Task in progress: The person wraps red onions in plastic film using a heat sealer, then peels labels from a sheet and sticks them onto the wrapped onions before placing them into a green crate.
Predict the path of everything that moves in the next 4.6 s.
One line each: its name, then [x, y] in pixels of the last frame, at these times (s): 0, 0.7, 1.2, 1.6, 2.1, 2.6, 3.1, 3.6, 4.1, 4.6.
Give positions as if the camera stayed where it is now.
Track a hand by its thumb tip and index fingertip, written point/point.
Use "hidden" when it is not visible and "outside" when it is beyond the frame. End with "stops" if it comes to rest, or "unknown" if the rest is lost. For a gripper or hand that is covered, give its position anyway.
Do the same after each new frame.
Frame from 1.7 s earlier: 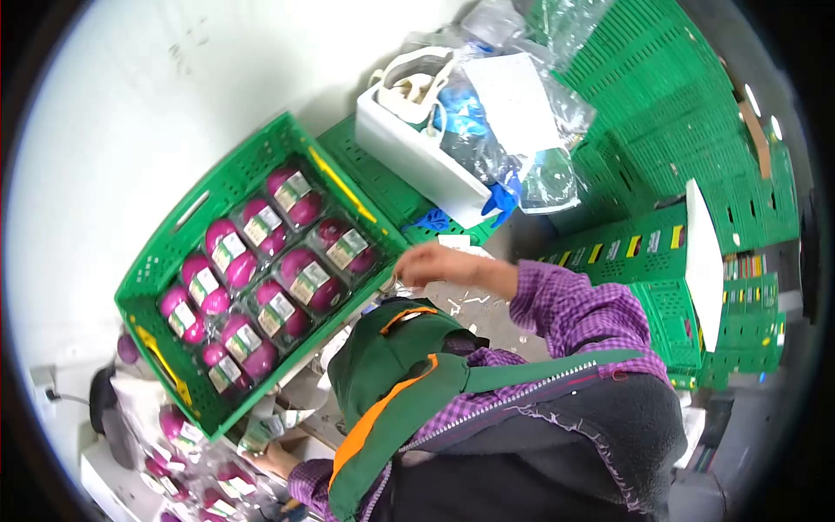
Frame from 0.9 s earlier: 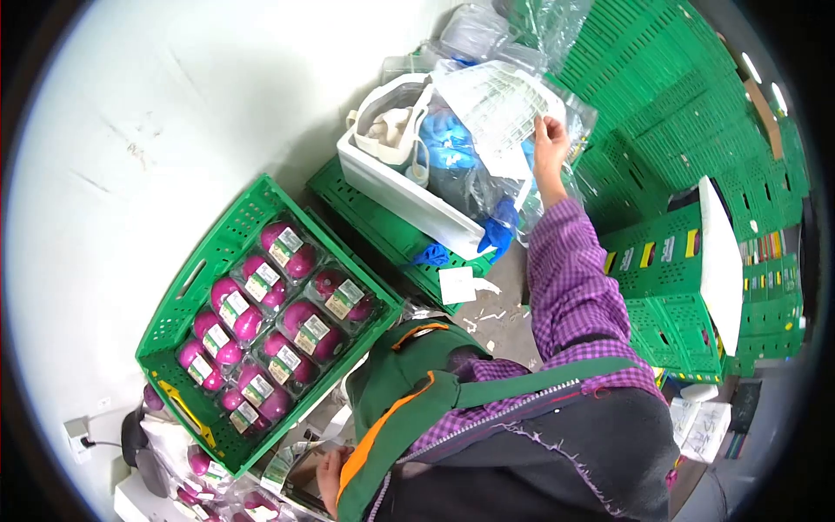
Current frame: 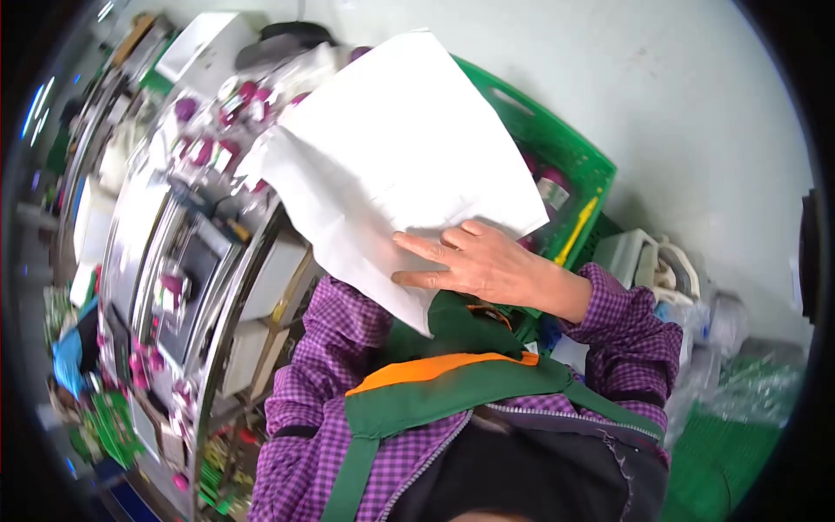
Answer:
white sheet of small green stickers: [398, 163] [291, 293] [305, 337] [322, 346] [334, 297] [341, 274] [333, 239] [345, 223] [353, 211] [373, 217]
small green sticker: hidden hidden hidden hidden hidden hidden hidden hidden [337, 174] [366, 165]
left hand: [393, 187]/[423, 176] [221, 329]/[190, 319] [241, 366]/[240, 359] [249, 335]/[251, 330] [272, 264]/[275, 268] [270, 232]/[275, 235] [287, 198]/[290, 204] [306, 184]/[309, 192] [315, 171]/[321, 181] [340, 172]/[348, 180]
right hand: [451, 272]/[405, 269] [323, 244]/[301, 196] [331, 286]/[330, 279] [332, 315]/[325, 293] [305, 256]/[305, 248] [370, 134]/[379, 119] [382, 123]/[390, 108] [407, 96]/[412, 92] [340, 142]/[342, 143] [368, 155]/[369, 157]

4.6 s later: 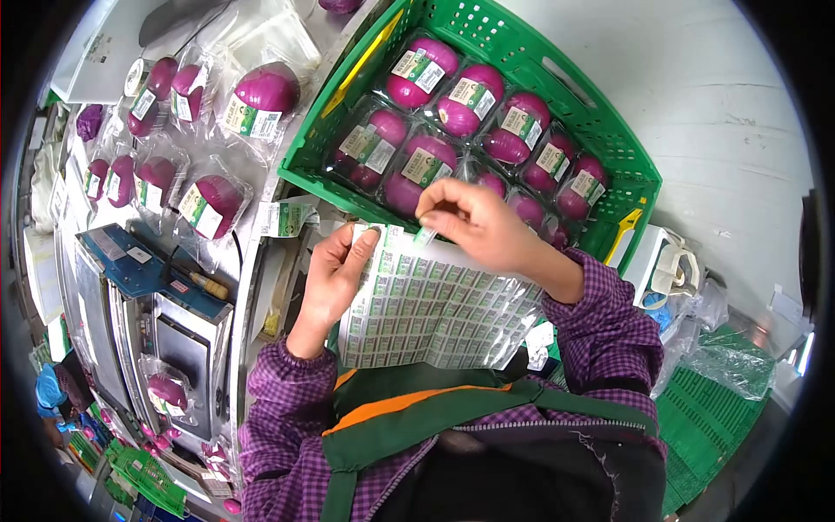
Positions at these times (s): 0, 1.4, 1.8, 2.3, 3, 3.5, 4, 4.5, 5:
white sheet of small green stickers: [437, 300] [456, 298] [457, 293] [461, 302] [442, 284] [464, 299] [456, 322] [450, 326] [429, 329]
small green sticker: [425, 235] [485, 71] hidden hidden hidden hidden hidden hidden hidden
left hand: [371, 235]/[382, 241] [370, 227]/[391, 242] [366, 230]/[387, 240] [368, 233]/[389, 245] [322, 236]/[347, 240] [382, 291]/[366, 238] [356, 281]/[351, 272] [355, 272]/[358, 272] [337, 291]/[340, 292]
right hand: [428, 219]/[424, 216] [490, 92]/[492, 76] [486, 72]/[487, 51] [524, 112]/[530, 112] [551, 250]/[553, 250] [544, 260]/[540, 233] [539, 273]/[539, 268] [527, 275]/[526, 268] [481, 188]/[486, 164]

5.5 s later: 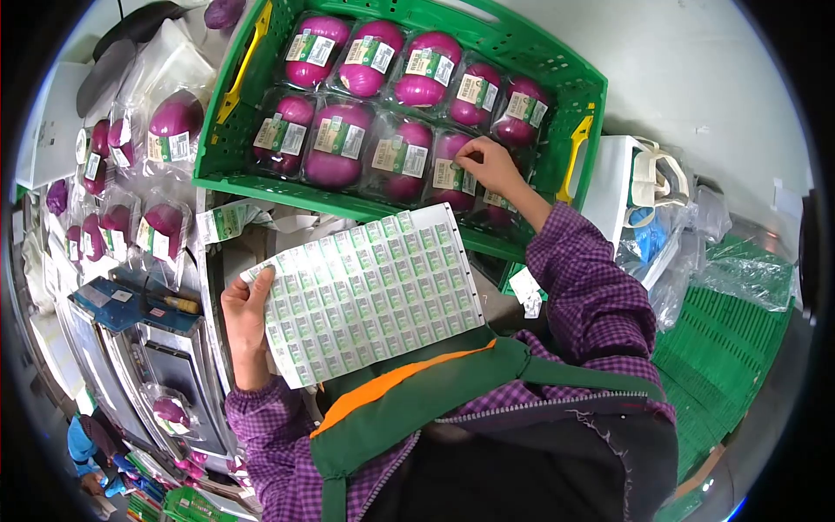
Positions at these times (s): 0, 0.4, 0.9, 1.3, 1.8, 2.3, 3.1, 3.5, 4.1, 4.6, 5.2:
white sheet of small green stickers: [368, 295] [376, 291] [402, 283] [391, 282] [393, 282] [396, 288] [412, 307] [412, 304] [360, 297] [258, 297] [222, 302]
left hand: [265, 273]/[270, 272] [275, 262]/[279, 263] [289, 247]/[293, 251] [288, 248]/[292, 252] [286, 250]/[291, 252] [297, 251]/[299, 252] [318, 251]/[323, 253] [316, 259]/[319, 259] [261, 279]/[268, 280] [185, 298]/[197, 298] [169, 315]/[178, 313]
right hand: [458, 162]/[462, 158] [450, 154]/[446, 143] [461, 171]/[456, 168] [483, 77]/[480, 60] [532, 84]/[535, 82] [529, 84]/[528, 75] [462, 230]/[459, 224] [507, 177]/[504, 159] [478, 123]/[483, 109] [154, 122]/[164, 119] [153, 124]/[154, 109]

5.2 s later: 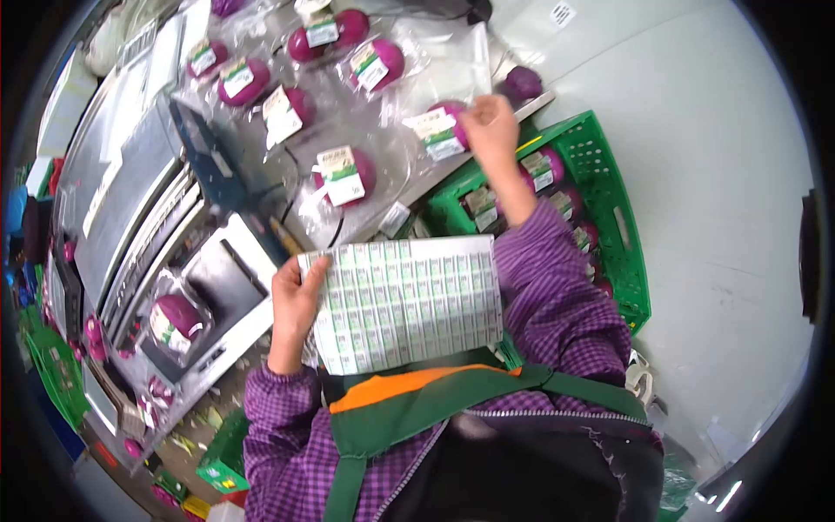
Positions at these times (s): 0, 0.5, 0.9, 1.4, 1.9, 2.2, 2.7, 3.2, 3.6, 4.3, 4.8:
white sheet of small green stickers: [407, 303] [390, 322] [365, 314] [339, 296] [336, 265] [326, 257] [315, 254] [305, 255] [306, 247] [314, 209] [298, 213]
small green sticker: hidden hidden [357, 203] [365, 124] hidden hidden hidden hidden hidden hidden hidden
small green sticker: hidden hidden hidden hidden hidden hidden hidden [280, 68] [305, 51] hidden hidden
left hand: [323, 260]/[327, 265] [303, 280]/[311, 282] [275, 282]/[285, 284] [255, 269]/[263, 274] [254, 238]/[264, 244] [245, 233]/[257, 241] [241, 221]/[254, 230] [235, 230]/[248, 238] [236, 222]/[251, 232] [244, 222]/[246, 216] [234, 205]/[251, 206]
right hand: [460, 115]/[471, 107] [381, 266]/[379, 256] [364, 208]/[363, 198] [357, 153]/[371, 125] [371, 45]/[381, 49] [377, 43]/[388, 33] [276, 203]/[274, 195] [274, 95]/[289, 72] [299, 72]/[314, 52] [338, 10]/[351, 0] [244, 189]/[236, 180]

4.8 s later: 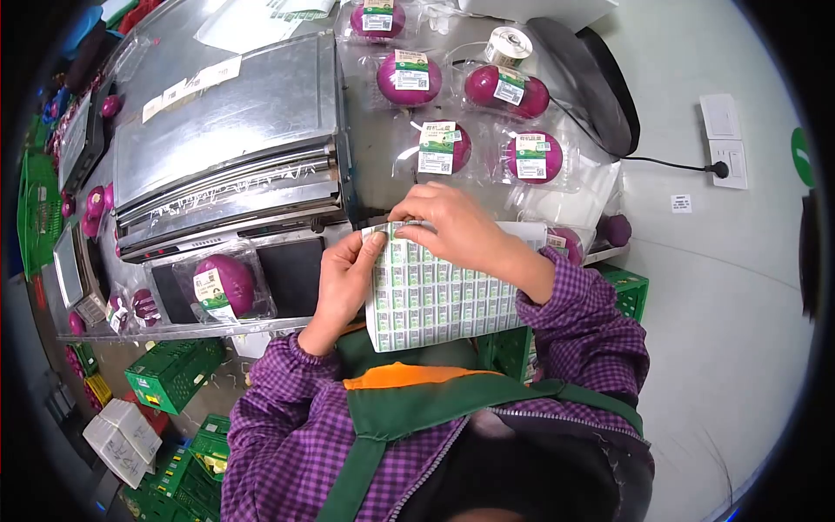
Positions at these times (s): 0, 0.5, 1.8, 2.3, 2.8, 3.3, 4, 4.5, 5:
white sheet of small green stickers: [444, 287] [438, 286] [403, 267] [387, 326] [314, 433] [254, 445] [160, 427] [196, 446] [210, 460]
left hand: [380, 236]/[391, 242] [374, 236]/[388, 250] [360, 236]/[371, 243] [315, 286]/[336, 301] [255, 398]/[278, 401] [207, 415]/[226, 418] [122, 401]/[134, 402] [161, 439]/[147, 425] [178, 446]/[170, 436]
right hand: [405, 234]/[399, 217] [435, 118]/[437, 107] [395, 5]/[411, 8] [329, 249]/[322, 222] [257, 394]/[259, 387] [216, 277]/[227, 274] [218, 408]/[221, 396] [231, 438]/[228, 429] [241, 465]/[235, 455]

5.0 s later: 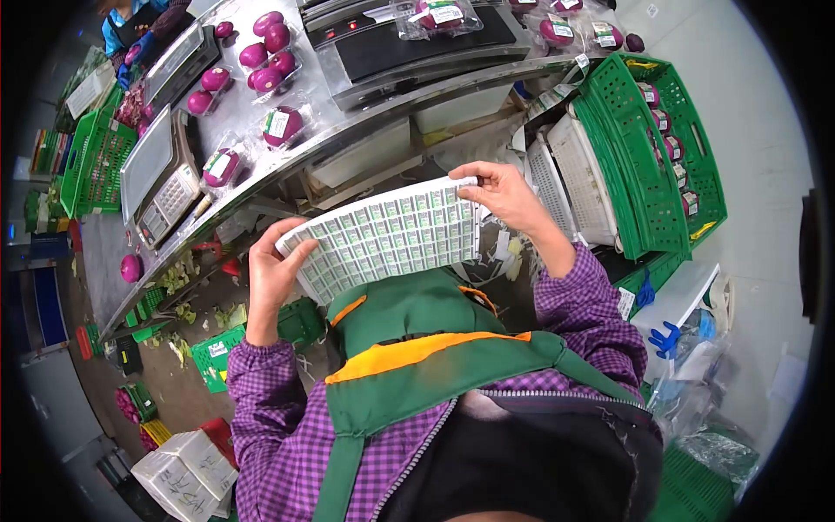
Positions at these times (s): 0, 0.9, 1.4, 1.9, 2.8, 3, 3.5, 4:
white sheet of small green stickers: [388, 239] [254, 218] [238, 213] [239, 218] [219, 232] [218, 235] [223, 237] [235, 237]
left hand: [314, 245]/[303, 222] [204, 219]/[208, 216] [202, 211]/[208, 213] [195, 226]/[201, 228] [183, 246]/[188, 248] [183, 249]/[188, 251] [185, 249]/[191, 251] [181, 236]/[188, 236]
right hand: [462, 191]/[450, 176] [299, 152]/[300, 146] [275, 153]/[276, 149] [272, 108]/[284, 90] [214, 144]/[219, 147] [214, 150]/[220, 152] [208, 145]/[213, 146] [227, 115]/[228, 117]

